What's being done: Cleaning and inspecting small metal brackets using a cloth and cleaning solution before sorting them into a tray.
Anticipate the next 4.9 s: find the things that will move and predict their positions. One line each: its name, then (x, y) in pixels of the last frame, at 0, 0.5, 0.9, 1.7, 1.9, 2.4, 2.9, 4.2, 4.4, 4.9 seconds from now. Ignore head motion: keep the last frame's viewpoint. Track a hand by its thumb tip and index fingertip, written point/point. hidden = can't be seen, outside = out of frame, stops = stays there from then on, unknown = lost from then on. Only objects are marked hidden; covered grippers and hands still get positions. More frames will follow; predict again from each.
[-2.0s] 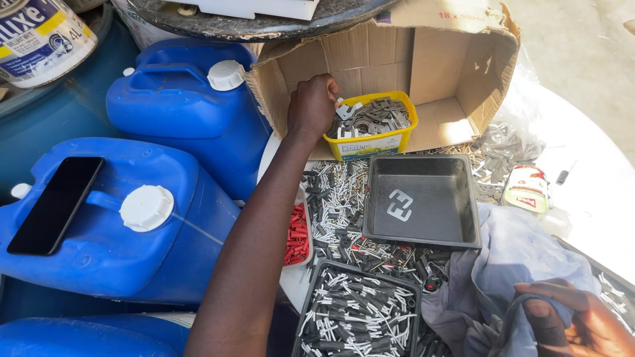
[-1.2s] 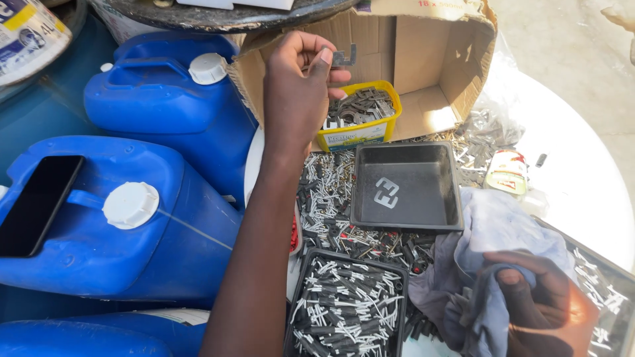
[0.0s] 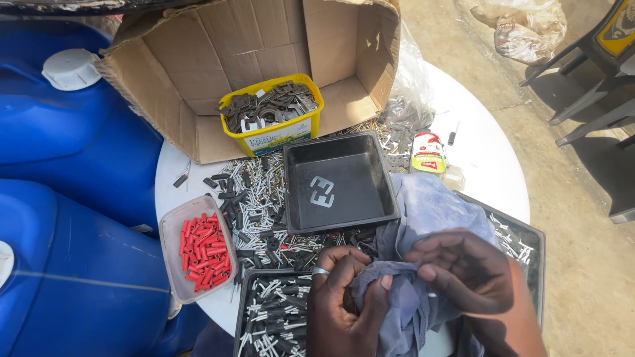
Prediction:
blue-grey cloth: (427, 253) (435, 263) (436, 258) (422, 287) (420, 288) (423, 287) (422, 290) (419, 287) (424, 285) (419, 285)
clear sanitizer bottle with red and green label: (428, 155) (428, 155) (455, 128) (424, 207) (422, 205) (423, 201) (404, 204) (439, 200) (447, 199) (451, 197)
left hand: (386, 278)/(378, 276) (394, 275)/(396, 285) (394, 278)/(401, 276) (373, 276)/(398, 285) (372, 277)/(394, 292) (376, 276)/(387, 306) (372, 277)/(380, 310) (366, 279)/(369, 316) (364, 273)/(363, 311) (377, 280)/(374, 317)
right hand: (423, 274)/(416, 252) (408, 148)/(445, 133) (444, 114)/(446, 112) (426, 177)/(425, 149) (422, 174)/(428, 158) (422, 169)/(427, 151) (403, 169)/(410, 153) (436, 170)/(447, 154) (452, 166)/(461, 151) (472, 159)/(458, 153)

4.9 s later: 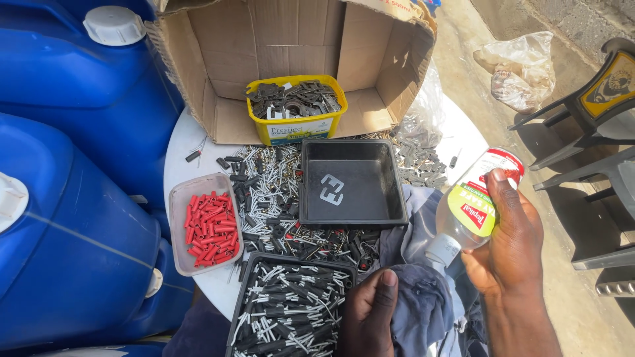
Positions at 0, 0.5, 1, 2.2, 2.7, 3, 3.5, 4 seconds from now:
blue-grey cloth: (429, 283) (443, 266) (445, 264) (433, 263) (433, 261) (437, 259) stops
clear sanitizer bottle with red and green label: (476, 203) (464, 158) (446, 158) (453, 161) stops
left hand: (390, 273)/(381, 308) (387, 272)/(381, 304) (387, 273)/(407, 295) (359, 271)/(360, 295) (334, 256)/(340, 256) (373, 282)/(366, 294) (374, 283)/(380, 286) (372, 285)/(382, 282)
right hand: (496, 173)/(480, 169) (465, 137)/(462, 146) (450, 141)/(448, 161) (384, 319)/(392, 274) (413, 295)/(417, 287) (407, 291)/(408, 283) (418, 309)/(407, 277) (406, 300)/(406, 279)

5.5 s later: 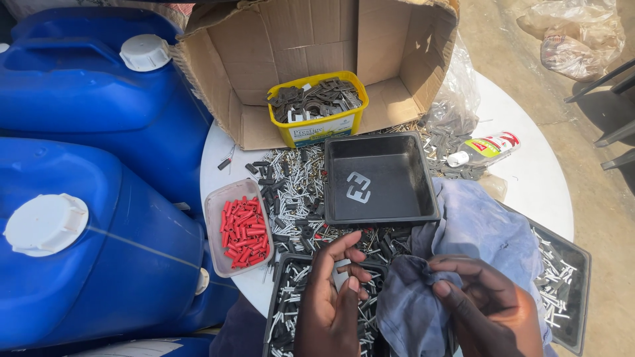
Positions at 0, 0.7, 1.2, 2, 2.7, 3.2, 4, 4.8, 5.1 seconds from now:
small flat metal bracket: (341, 274) (341, 281) (371, 266) (398, 264) (394, 264) (401, 272) (399, 262) (405, 275) (407, 280)
blue-grey cloth: (468, 258) (452, 264) (463, 257) (472, 252) (471, 249) (477, 253) stops
left hand: (354, 275)/(355, 236) (319, 267)/(332, 239) (372, 270)/(370, 248) (376, 282)/(396, 258) (371, 283)/(390, 260) (376, 283)/(401, 266) (386, 284)/(394, 266) (399, 299)/(411, 284) (393, 288)/(398, 277)
right hand: (435, 288)/(435, 272) (398, 324)/(386, 315) (403, 292)/(402, 273) (407, 288)/(407, 274) (404, 282)/(397, 272) (415, 284)/(409, 273) (412, 296)/(405, 278) (430, 292)/(424, 275) (432, 266)/(441, 257)

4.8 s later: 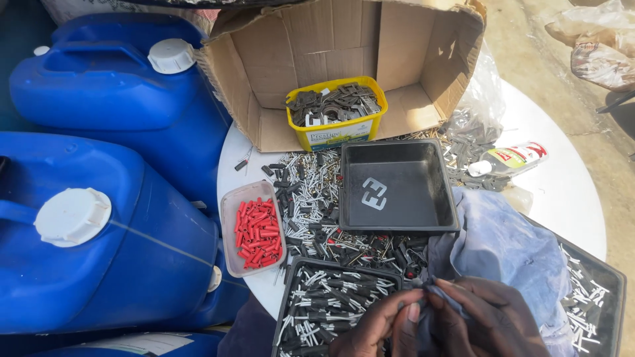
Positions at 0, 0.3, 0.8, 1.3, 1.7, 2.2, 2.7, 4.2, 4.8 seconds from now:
blue-grey cloth: (498, 268) (494, 265) (495, 260) (489, 263) (489, 258) (490, 263) (488, 260) (491, 262) (495, 260)
left hand: (412, 306)/(425, 291) (406, 293)/(412, 283) (416, 291)/(425, 278) (389, 276)/(397, 274) (404, 285)/(409, 267) (398, 297)/(405, 275) (399, 316)/(405, 289) (406, 305)/(420, 284) (406, 301)/(416, 280)
right hand: (445, 300)/(439, 282) (448, 273)/(458, 264) (436, 307)/(437, 287) (451, 301)/(457, 285) (425, 295)/(426, 280) (424, 299)/(416, 287) (400, 297)/(407, 289) (436, 310)/(437, 288) (430, 302)/(429, 288)

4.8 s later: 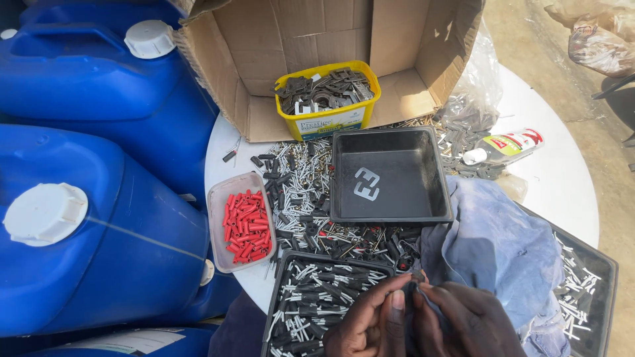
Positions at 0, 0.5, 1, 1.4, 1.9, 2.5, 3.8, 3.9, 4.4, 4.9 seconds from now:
small flat metal bracket: (415, 282) (412, 283) (401, 286) (393, 288) (383, 291) (386, 298) (397, 310) (391, 307) (392, 304) (399, 308)
left hand: (398, 299)/(409, 277) (405, 283)/(411, 274) (413, 292)/(423, 280) (427, 297)/(436, 287) (411, 290)/(409, 303) (410, 292)/(411, 308) (420, 304)/(417, 321) (417, 301)/(411, 318) (415, 295)/(413, 313) (419, 300)/(418, 321)
right hand: (423, 301)/(423, 286) (426, 300)/(427, 280) (438, 291)/(440, 276) (443, 288)/(441, 278) (434, 312)/(437, 295) (431, 308)/(434, 294) (443, 301)/(450, 299) (449, 306)/(456, 303) (439, 318)/(444, 312) (439, 297)/(446, 296)

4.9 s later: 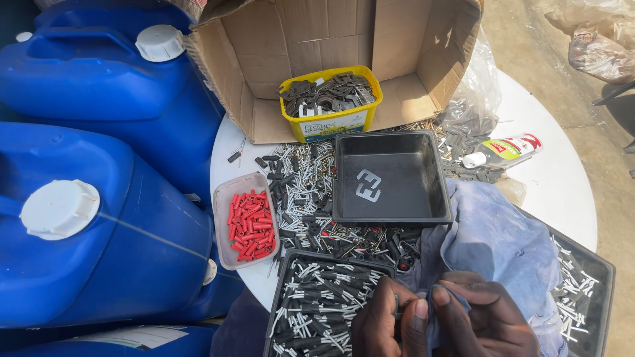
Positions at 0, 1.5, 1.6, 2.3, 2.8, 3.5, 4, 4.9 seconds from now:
small flat metal bracket: (400, 306) (395, 308) (391, 307) (424, 307) (431, 288) hidden hidden (423, 283)
left hand: (419, 298)/(419, 320) (416, 301)/(413, 320) (413, 298)/(412, 317) (416, 294)/(425, 308) (426, 294)/(432, 286) (419, 308)/(446, 291) (427, 306)/(434, 275) (407, 297)/(429, 271)
right hand: (439, 296)/(445, 296) (440, 308)/(444, 307) (436, 314)/(441, 308) (430, 328)/(430, 316) (453, 297)/(457, 295) (438, 311)/(441, 295) (446, 293)/(452, 285) (432, 305)/(436, 289)

